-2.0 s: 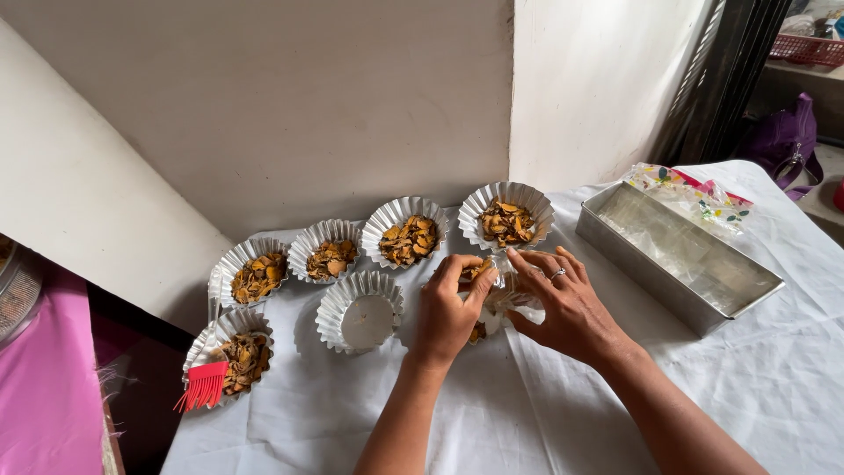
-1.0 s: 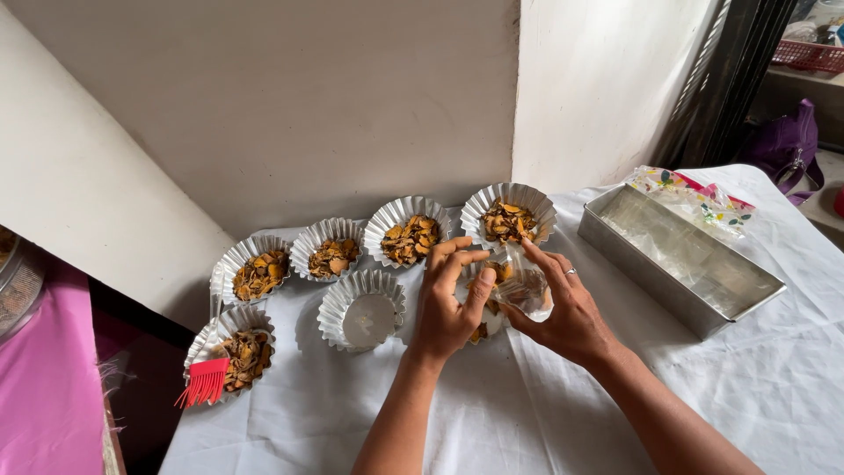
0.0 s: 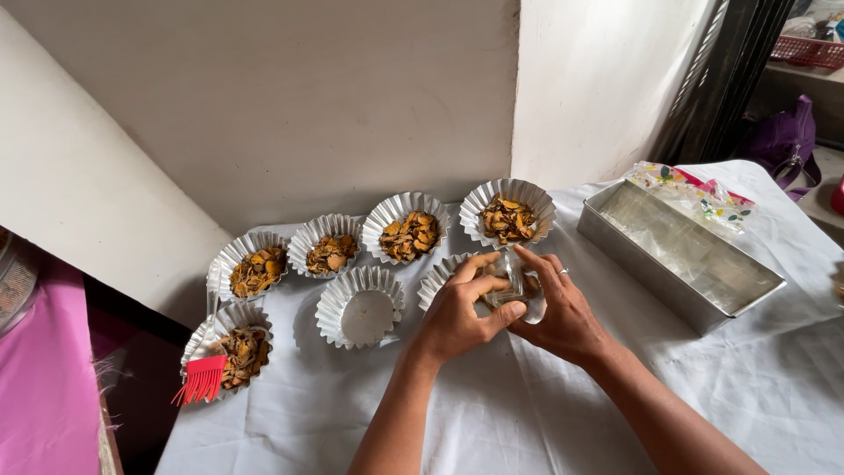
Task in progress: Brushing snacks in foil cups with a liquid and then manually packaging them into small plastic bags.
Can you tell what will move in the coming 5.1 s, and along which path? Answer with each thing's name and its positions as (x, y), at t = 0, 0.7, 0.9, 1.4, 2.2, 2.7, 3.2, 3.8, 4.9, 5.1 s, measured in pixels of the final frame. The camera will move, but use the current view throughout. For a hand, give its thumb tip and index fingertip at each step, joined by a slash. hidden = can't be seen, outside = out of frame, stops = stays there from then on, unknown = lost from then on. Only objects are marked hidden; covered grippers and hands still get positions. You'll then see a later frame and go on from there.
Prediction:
small clear plastic bag: (517, 286) (520, 276) (521, 273) (521, 274) (533, 267) (518, 281) (520, 280) (522, 278) (545, 256) (543, 256)
left hand: (520, 307)/(510, 290) (498, 313)/(490, 291) (484, 303)/(474, 294) (460, 331)/(475, 299) (473, 273)/(475, 263) (503, 277)/(488, 262) (473, 271)/(490, 249) (530, 298)/(514, 278) (490, 317)/(481, 311) (472, 305)/(473, 292)
right hand: (505, 318)/(518, 248) (505, 304)/(535, 231) (507, 303)/(534, 230) (510, 303)/(534, 230) (525, 292)/(538, 228) (511, 308)/(523, 239) (507, 306)/(533, 233) (511, 307)/(529, 236) (522, 280)/(565, 222) (522, 281)/(564, 223)

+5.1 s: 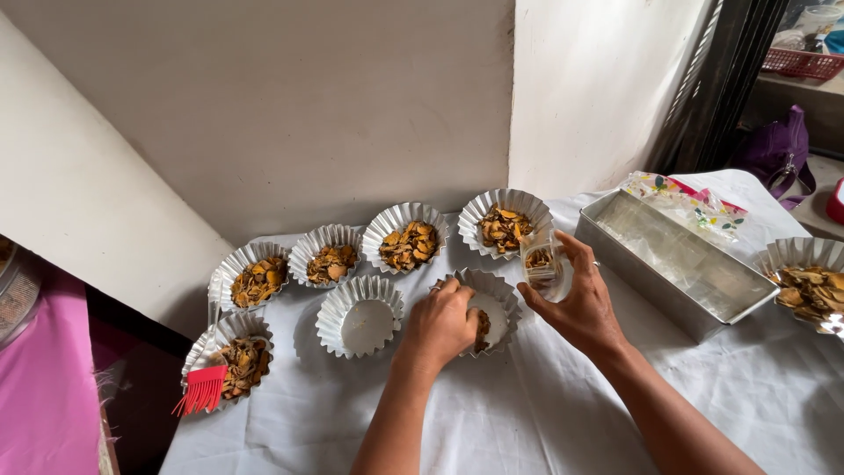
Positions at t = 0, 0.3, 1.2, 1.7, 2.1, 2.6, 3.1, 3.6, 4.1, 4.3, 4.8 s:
small clear plastic bag: (541, 264) (539, 268) (520, 289) (515, 294) (517, 291) (519, 293) (523, 291) stops
left hand: (472, 314)/(472, 301) (486, 325)/(474, 307) (470, 278)/(466, 272) (489, 277)/(476, 267) (480, 285)/(499, 271) (494, 290)/(500, 278) (513, 306)/(508, 280) (462, 340)/(467, 325) (469, 313)/(474, 296) (460, 335)/(472, 306) (463, 325)/(470, 315)
right hand: (520, 289)/(560, 231) (518, 292)/(554, 232) (504, 317)/(511, 250) (503, 321)/(508, 257) (505, 318)/(517, 251) (506, 318)/(518, 252) (510, 318)/(522, 250) (507, 310)/(526, 242) stops

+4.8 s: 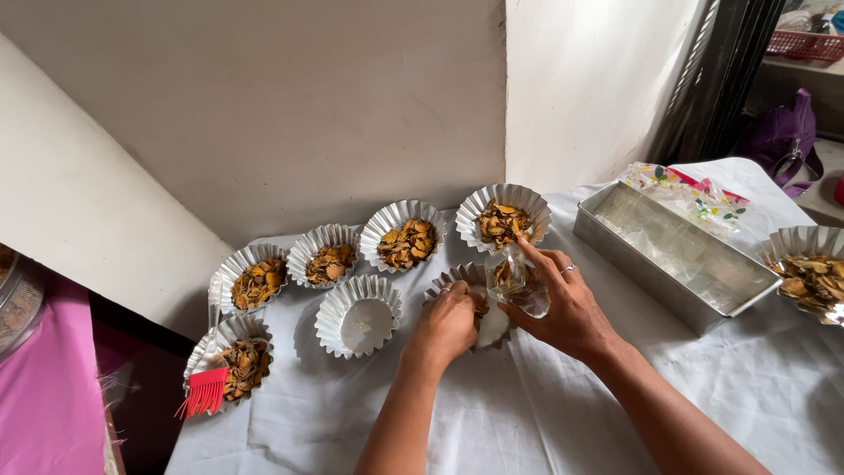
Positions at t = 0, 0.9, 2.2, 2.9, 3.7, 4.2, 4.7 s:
left hand: (462, 321)/(469, 312) (484, 313)/(481, 307) (462, 258)/(469, 242) (461, 326)/(469, 325) (489, 268)/(489, 248) (455, 292)/(454, 296) (458, 261)/(462, 264)

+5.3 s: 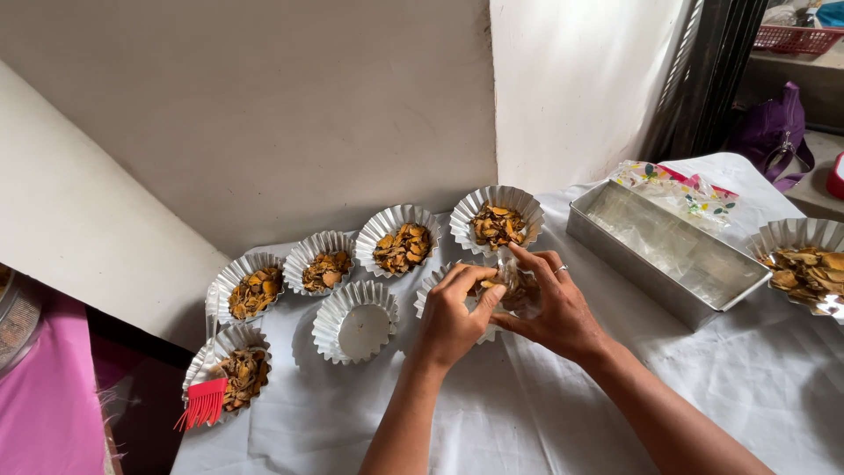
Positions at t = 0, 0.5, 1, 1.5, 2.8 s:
small clear plastic bag: (512, 288) (524, 301) (523, 304) stops
left hand: (503, 284)/(496, 273) (510, 297)/(510, 274) (511, 297)/(509, 271) (516, 301)/(514, 290) (511, 294)/(513, 294)
right hand: (494, 317)/(512, 243) (526, 267)/(511, 262) (532, 269)/(518, 276) (528, 273)/(515, 275) (520, 277)/(518, 282)

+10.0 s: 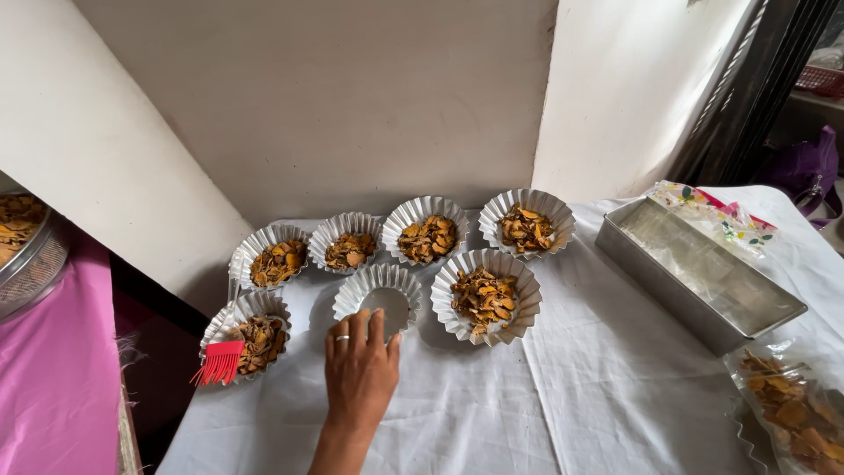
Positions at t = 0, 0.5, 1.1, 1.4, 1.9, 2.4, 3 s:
empty fluted foil cup: (377, 303) (401, 383) (431, 423) (434, 406) (434, 388) stops
fluted foil cup of snacks: (736, 249) (670, 206) (350, 324) stops
fluted foil cup of snacks: (248, 336) (248, 336) (248, 336) (248, 336) (248, 336) (248, 354) (284, 348)
red silicone basting brush: (224, 352) (224, 352) (224, 352) (224, 352) (224, 352) (221, 370) (245, 370)
left hand: (397, 337)/(380, 312) (444, 405)/(443, 405) (470, 448)/(475, 470) (472, 431)/(478, 462) (223, 318)/(204, 312) (227, 337)/(220, 337) (261, 313)/(249, 297)

